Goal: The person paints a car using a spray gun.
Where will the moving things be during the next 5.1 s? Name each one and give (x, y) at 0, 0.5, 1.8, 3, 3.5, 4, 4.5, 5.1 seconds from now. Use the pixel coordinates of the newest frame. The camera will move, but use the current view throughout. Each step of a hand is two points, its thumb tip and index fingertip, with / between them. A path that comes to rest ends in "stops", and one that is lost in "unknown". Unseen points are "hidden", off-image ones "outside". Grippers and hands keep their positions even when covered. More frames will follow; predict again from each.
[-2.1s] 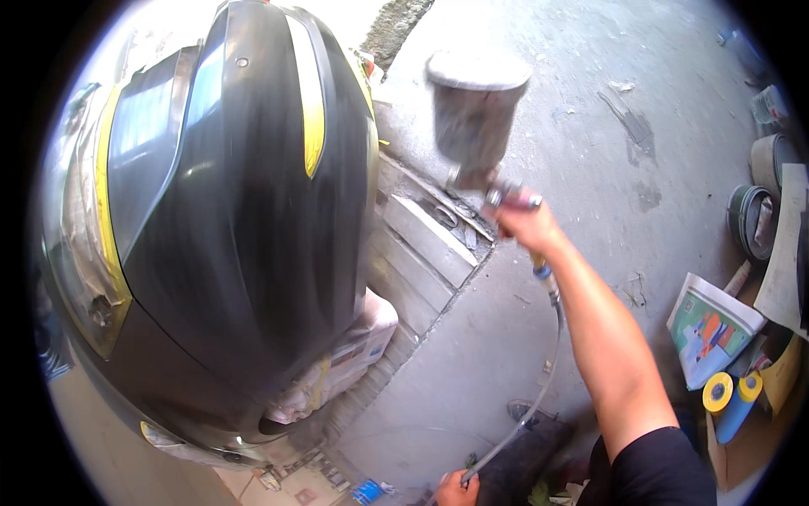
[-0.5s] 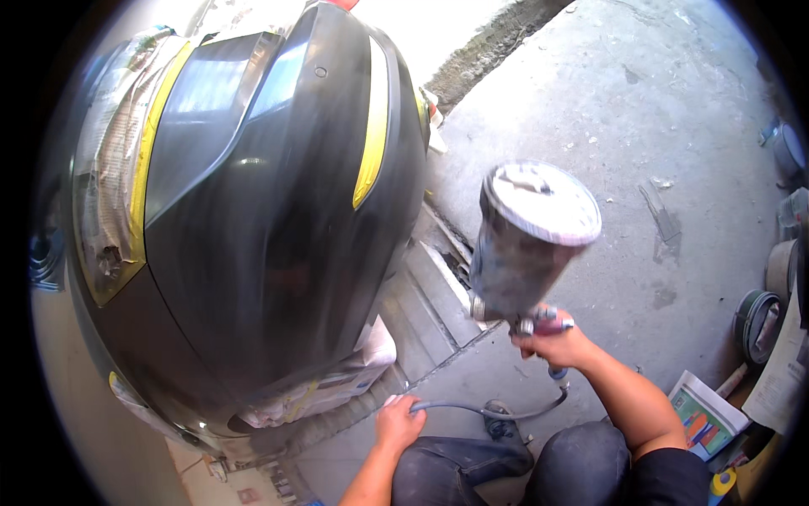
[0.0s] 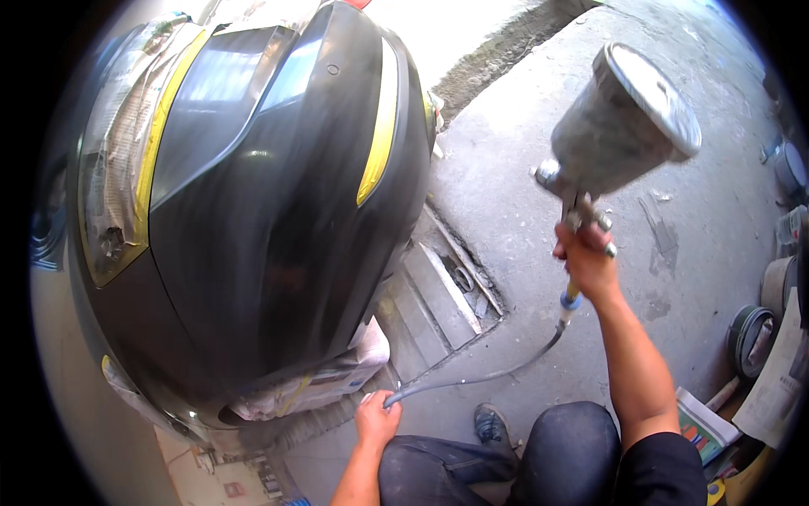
metal spray gun with paint cup: (607, 154) (616, 195) (542, 322) (641, 53) (353, 460) hidden hidden outside
gray air hose: (480, 378) (489, 387) (472, 396) (459, 376) (442, 468) (503, 461) (564, 412) (616, 445)
left hand: (396, 400)/(392, 397) (403, 409)/(399, 404) (413, 403)/(408, 392) (385, 405)/(379, 402) (383, 505)/(379, 503) outside outside outside
right hand: (562, 229)/(560, 228) (560, 282)/(559, 271) (499, 381)/(494, 379) (480, 294)/(500, 270) outside unknown

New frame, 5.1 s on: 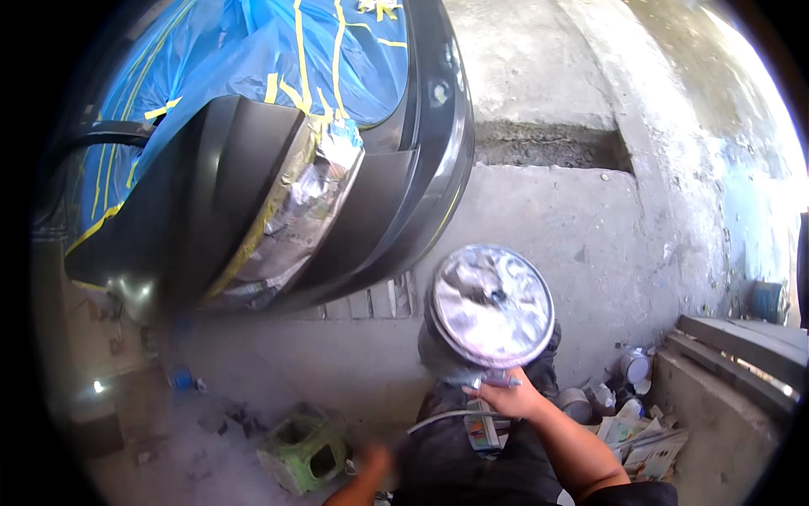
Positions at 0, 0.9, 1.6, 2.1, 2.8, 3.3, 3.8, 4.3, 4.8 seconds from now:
metal spray gun with paint cup: (487, 326) (483, 350) (582, 269) (562, 269) (489, 307) (517, 278) (540, 239) (459, 285) (608, 210)
gray air hose: (442, 416) (505, 440) (495, 403) (499, 401) (496, 407) (495, 399) (490, 383) (484, 425) (506, 371)
left hand: (386, 450)/(374, 448) (465, 488)/(471, 492) (477, 478)/(470, 481) (506, 470)/(483, 465) (510, 461)/(482, 449) (506, 459)/(481, 446) (494, 455)/(474, 442) (491, 449)/(474, 437) (508, 440)/(491, 438)
right hand: (467, 387)/(464, 371) (481, 402)/(477, 386) (534, 319)/(535, 314) (530, 314)/(529, 303) (488, 333)/(485, 319) (497, 311)/(497, 301) (512, 276)/(514, 272) (472, 318)/(474, 316) (571, 242)/(568, 241)

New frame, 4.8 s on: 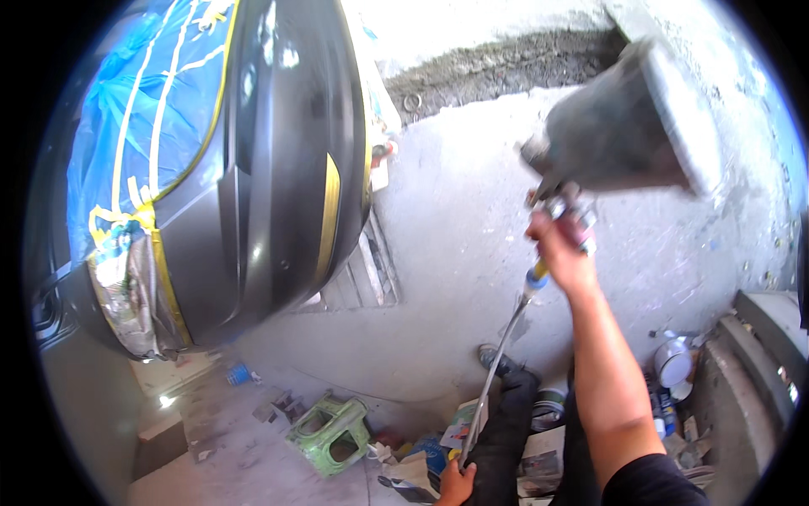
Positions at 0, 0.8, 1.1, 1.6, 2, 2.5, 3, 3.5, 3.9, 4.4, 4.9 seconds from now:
metal spray gun with paint cup: (604, 149) outside (500, 32) outside (494, 17) hidden (302, 73) hidden (147, 15) outside outside
gray air hose: (489, 377) (527, 304) (545, 331) (608, 271) (656, 324) (673, 323) (691, 347) (698, 290) (687, 329) (710, 299) (717, 267)
left hand: (475, 465)/(460, 457) (496, 398)/(487, 407) (497, 418)/(486, 427) (593, 417)/(586, 426) (679, 443)/(670, 457) (679, 453)/(674, 458) (673, 462)/(666, 474) (676, 426)/(666, 444) (677, 429)/(670, 446) (672, 415)/(667, 428) (690, 387)/(683, 402)
right hand: (533, 218)/(531, 214) (500, 29)/(505, 41) (494, 98)/(506, 98) outside (496, 103)/(508, 111) outside (394, 157)/(381, 118) unknown

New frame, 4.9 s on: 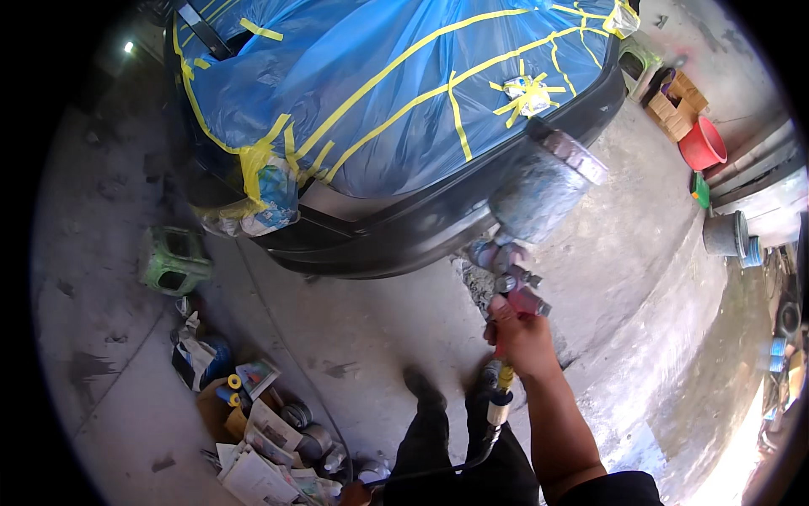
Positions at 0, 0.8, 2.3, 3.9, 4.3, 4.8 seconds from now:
metal spray gun with paint cup: (528, 218) (466, 207) (605, 235) (611, 300) (507, 344) (558, 322)
gray air hose: (430, 472) (399, 473) (461, 461) (446, 400) (439, 431) (435, 420)
left hand: (374, 487)/(365, 489) (389, 478)/(379, 480) (398, 480)/(384, 483) (419, 454)/(405, 458) (417, 474)/(403, 475) (429, 473)/(412, 473)
right hand: (498, 300)/(493, 311) (465, 301)/(470, 307) (567, 319)/(565, 315) (566, 307)/(565, 299) (479, 354)/(481, 350) (510, 333)/(505, 330)

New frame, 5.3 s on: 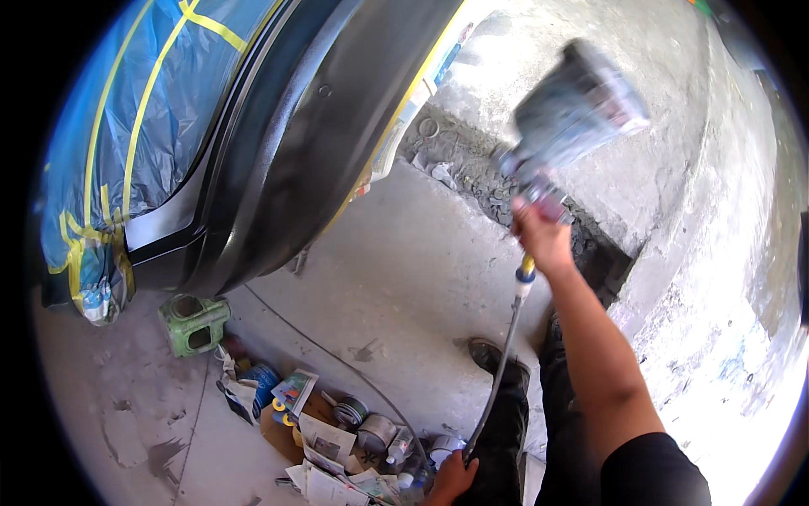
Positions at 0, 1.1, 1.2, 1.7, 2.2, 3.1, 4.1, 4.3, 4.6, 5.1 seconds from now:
metal spray gun with paint cup: (562, 133) (722, 79) (722, 46) (154, 90) hidden hidden (651, 170) (649, 161) (646, 148) (637, 132)
gray air hose: (498, 377) (531, 374) (539, 382) (510, 422) (547, 387) (539, 318) (464, 327) stops
left hand: (477, 460)/(461, 456) (467, 453)/(460, 456) (462, 452)/(455, 452) (427, 454)/(415, 451) (453, 421)/(440, 416) (510, 301)/(472, 293) (371, 177)/(317, 129) (367, 171)/(315, 124) (369, 170)/(319, 119) (363, 165)/(313, 116)
right hand: (510, 207)/(515, 216) (677, 167)/(664, 198) (684, 164)/(671, 174) (186, 321)/(216, 340) unknown

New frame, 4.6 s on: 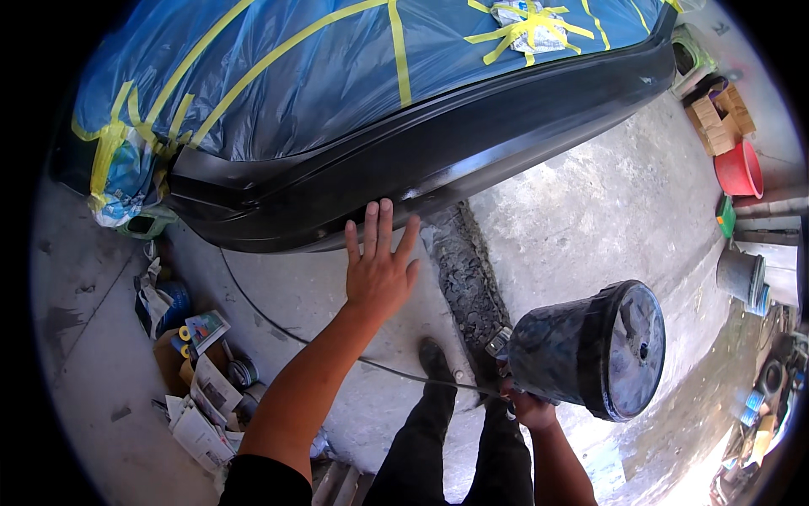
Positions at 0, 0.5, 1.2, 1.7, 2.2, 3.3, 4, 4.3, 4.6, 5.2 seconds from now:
metal spray gun with paint cup: (571, 354) (572, 349) (574, 348) (572, 345) (571, 345) (573, 346) (593, 353) (595, 356) (601, 348) (591, 344)
left hand: (417, 263)/(416, 214) (416, 257)/(413, 207) (393, 243)/(386, 195) (388, 234)/(376, 186) (351, 225)/(328, 179) (365, 133)/(352, 109) (426, 249)/(441, 234) (451, 259)/(452, 254) (399, 95)/(379, 67) (379, 139)/(372, 89)
right hand: (511, 384)/(507, 388) (508, 382)/(503, 389) (512, 391)/(506, 390) (509, 387)/(506, 390) (511, 390)/(509, 389) (513, 389)/(509, 387) (527, 396)/(526, 392) (532, 398)/(531, 390) (533, 397)/(535, 389) (531, 389)/(530, 388)

